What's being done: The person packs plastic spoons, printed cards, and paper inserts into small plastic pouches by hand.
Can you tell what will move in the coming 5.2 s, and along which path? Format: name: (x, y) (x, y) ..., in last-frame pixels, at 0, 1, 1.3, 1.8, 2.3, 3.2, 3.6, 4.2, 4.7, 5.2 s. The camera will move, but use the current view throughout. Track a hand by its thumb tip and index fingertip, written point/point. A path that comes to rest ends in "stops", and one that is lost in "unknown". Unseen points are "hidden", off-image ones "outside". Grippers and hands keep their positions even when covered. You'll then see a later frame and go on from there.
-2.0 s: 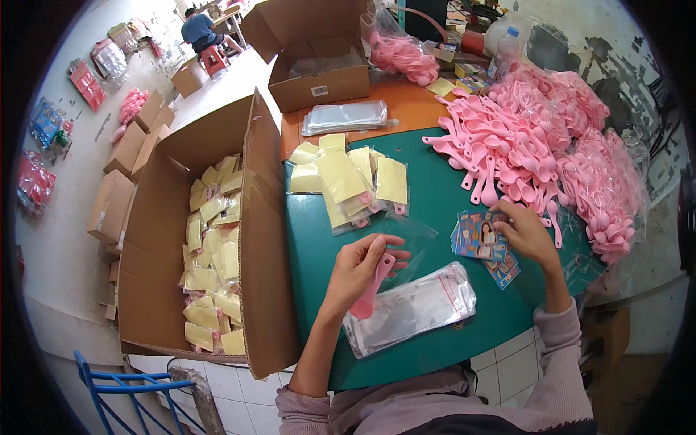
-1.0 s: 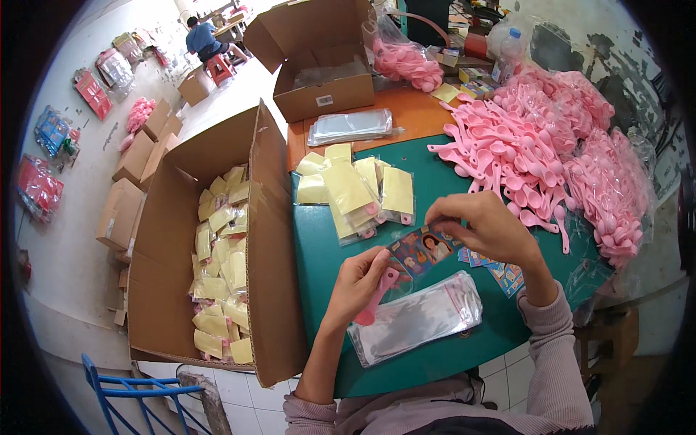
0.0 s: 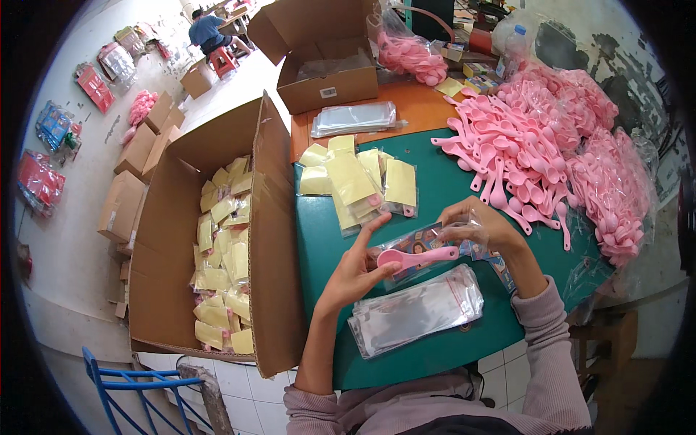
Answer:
clear plastic pouch: (422, 250) (398, 257) (399, 256) (401, 257) (404, 256) (402, 247) (388, 204) (372, 170) stops
pink plastic spoon: (415, 259) hidden hidden (418, 270) (419, 271) (421, 268) (414, 226) (392, 185) stops
printed card with yellow back: (413, 247) (397, 245) (398, 244) (398, 243) (402, 243) (401, 242) (384, 199) (368, 166) stops
clear plastic pouch: hidden hidden hidden hidden hidden hidden (418, 311) (413, 305) (407, 304) (405, 304)
pink plastic spoon: hidden hidden hidden hidden hidden hidden hidden (488, 180) (480, 220) (451, 238)
left hand: (400, 264)/(383, 218) (389, 286)/(383, 256) (392, 288)/(380, 254) (388, 288)/(397, 252) (393, 288)/(411, 278) (394, 271)/(384, 264) (389, 236)/(373, 207) (422, 283)/(417, 274) (417, 269)/(425, 259) (416, 268)/(415, 247)
right hand: (440, 239)/(444, 238) (406, 306)/(407, 291) (405, 310)/(407, 302) (500, 240)/(500, 235) (435, 284)/(429, 268) (427, 260)/(430, 252) (445, 229)/(438, 203) (490, 189)/(496, 179) (484, 201)/(471, 189) (479, 216)/(477, 206)

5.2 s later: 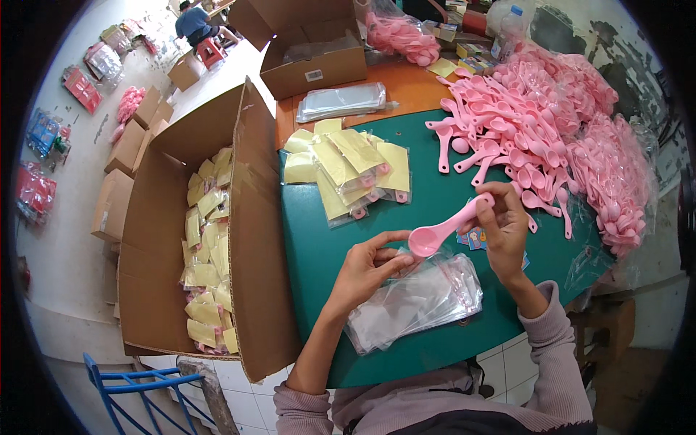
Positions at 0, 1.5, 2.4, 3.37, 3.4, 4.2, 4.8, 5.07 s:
clear plastic pouch: (399, 299) (397, 273) (401, 286) (418, 271) (417, 269) (393, 248) stops
pink plastic spoon: (448, 226) (385, 295) (386, 304) (412, 288) (411, 286) hidden hidden (412, 264)
printed card with yellow back: hidden (492, 227) (447, 253) (416, 264) (413, 263) (391, 234) stops
left hand: (410, 258)/(408, 236) (397, 240)/(421, 245) (409, 253)/(414, 271) (407, 284)/(411, 236) (405, 284)/(410, 235) (392, 288)/(366, 257) (393, 280)/(375, 237) (390, 280)/(378, 236)
right hand: (478, 203)/(475, 191) (494, 218)/(499, 204) (462, 235)/(451, 211) (439, 262)/(440, 250) (440, 264)/(443, 253) (423, 297)/(411, 271) (409, 300)/(408, 289) (437, 302)/(436, 292)

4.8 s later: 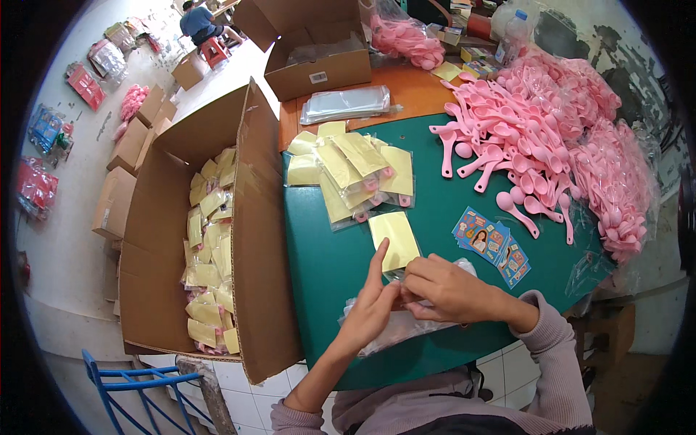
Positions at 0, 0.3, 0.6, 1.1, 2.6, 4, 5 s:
clear plastic pouch: (397, 252) (394, 254) (395, 250) (394, 244) (390, 253) (351, 128) (351, 128)
pink plastic spoon: hidden (414, 269) (416, 270) (415, 260) (416, 272) (367, 138) (367, 138)
printed card with yellow back: (394, 240) (391, 241) (392, 239) (391, 234) (388, 248) (348, 125) (348, 125)
left hand: (394, 284)/(377, 240) (391, 283)/(380, 240) (391, 279)/(414, 268) (393, 276)/(393, 273) (374, 258)/(364, 243) (358, 246)/(367, 236) (424, 283)/(413, 268)
right hand: (410, 304)/(409, 293) (438, 307)/(438, 297) (542, 171)/(546, 154) (421, 267)/(422, 261) (418, 267)/(406, 246) (408, 292)/(411, 258) (533, 231)/(536, 215)

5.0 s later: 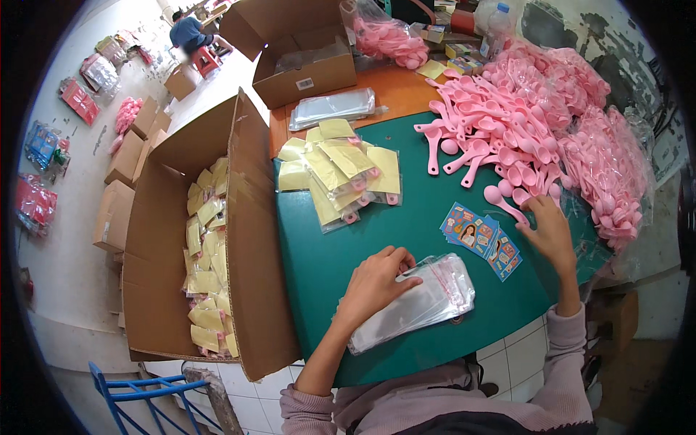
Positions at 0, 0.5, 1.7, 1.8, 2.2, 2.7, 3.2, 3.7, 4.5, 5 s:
clear plastic pouch: (411, 302) (405, 295) (389, 272) (392, 269) (390, 264) (391, 283) (409, 289) (431, 263) (396, 280) (392, 287)
pink plastic spoon: (503, 203) (504, 215) (383, 293) (380, 293) (378, 293) (389, 293) (412, 296) (433, 271) (415, 289) (407, 294)
printed card with yellow back: (467, 228) (467, 228) (467, 228) (467, 228) (472, 230) (448, 255) (419, 270) (425, 258) (393, 260) (388, 264)
left hand: (418, 279)/(407, 265) (408, 263)/(399, 256) (394, 251)/(413, 253) (383, 244)/(405, 245) (385, 244)/(405, 242) (405, 258)/(415, 248) (413, 275)/(395, 221) (400, 276)/(378, 220) (395, 326)/(382, 292) (392, 323)/(379, 289)
right hand: (526, 224)/(528, 208) (528, 216)/(530, 206) (464, 280)/(420, 274) (472, 253)/(458, 228) (492, 230)/(495, 214) (472, 232)/(460, 215) (434, 267)/(443, 258) (460, 251)/(459, 242) (414, 336)/(413, 325) (486, 311)/(490, 297)

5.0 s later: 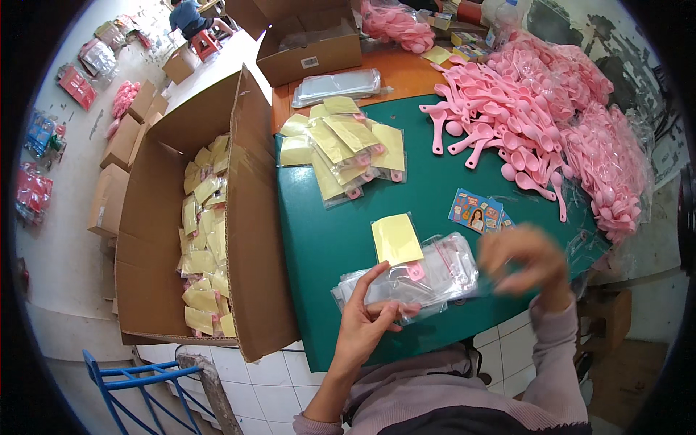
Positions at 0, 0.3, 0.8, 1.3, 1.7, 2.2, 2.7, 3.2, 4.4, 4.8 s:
clear plastic pouch: (402, 261) (412, 259) (413, 276) (415, 290) (416, 295) (342, 92) stops
pink plastic spoon: (415, 271) (426, 274) (428, 291) (436, 319) (437, 324) (367, 95) stops
printed card with yellow back: (397, 239) (407, 238) (407, 259) (414, 285) (415, 290) (338, 91) stops
clear plastic pouch: hidden hidden hidden hidden hidden (427, 281) (413, 277) (409, 240) (405, 278) (404, 278)
pink plastic spoon: (477, 150) (477, 150) (477, 150) (477, 150) (477, 150) (487, 156) (459, 192) (468, 226) (467, 199) (452, 224)
left hand: (397, 302)/(383, 267) (406, 299)/(408, 278) (405, 320)/(403, 304) (408, 340)/(404, 334) (406, 338)/(398, 319) (413, 251)/(408, 225) (419, 254)/(411, 247) (393, 230)/(396, 232) (412, 243)/(411, 238) (411, 253)/(413, 232)
right hand: (496, 290)/(500, 276) (604, 181)/(606, 162) (438, 313)/(441, 298) (441, 318)/(447, 314) (442, 322)/(439, 299) (488, 168)/(474, 159) (485, 189)/(481, 187) (473, 210)/(458, 201) (488, 180)/(494, 163) (463, 204)/(471, 192)

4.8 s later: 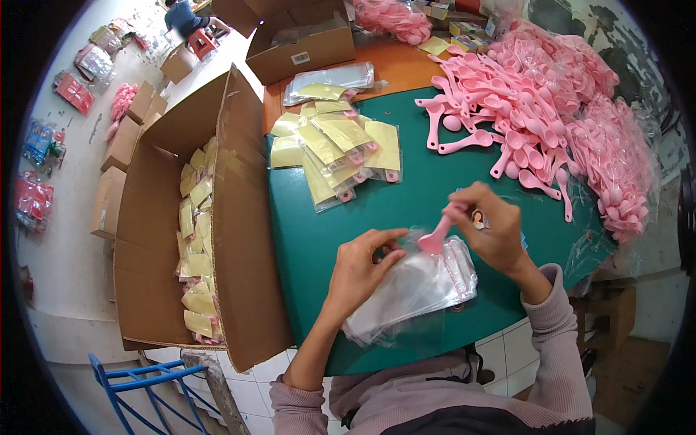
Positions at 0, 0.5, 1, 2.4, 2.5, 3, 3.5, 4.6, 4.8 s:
clear plastic pouch: (394, 285) (385, 287) (390, 283) (388, 271) (387, 266) (379, 242) (390, 250) (425, 234) (429, 234)
pink plastic spoon: (440, 232) (448, 211) (445, 216) (388, 283) (384, 279) (369, 260) (390, 260) (407, 246) (416, 248)
printed card with yellow back: (476, 217) (476, 217) (476, 217) (476, 217) (476, 217) (473, 218) (447, 233) (417, 231) (410, 232)
left hand: (402, 257)/(404, 236) (396, 248)/(395, 224) (405, 245)/(390, 213) (380, 230)/(406, 232) (378, 228)/(403, 224) (368, 205)/(391, 206) (405, 223)/(409, 223) (378, 235)/(371, 194) (388, 245)/(386, 205)
right hand: (454, 207)/(463, 195) (470, 192)/(479, 182) (474, 190)/(482, 178) (470, 237)/(456, 205) (488, 225)/(484, 198) (488, 217)/(492, 202) (470, 209)/(461, 197) (442, 230)/(455, 232) (433, 230)/(451, 229)

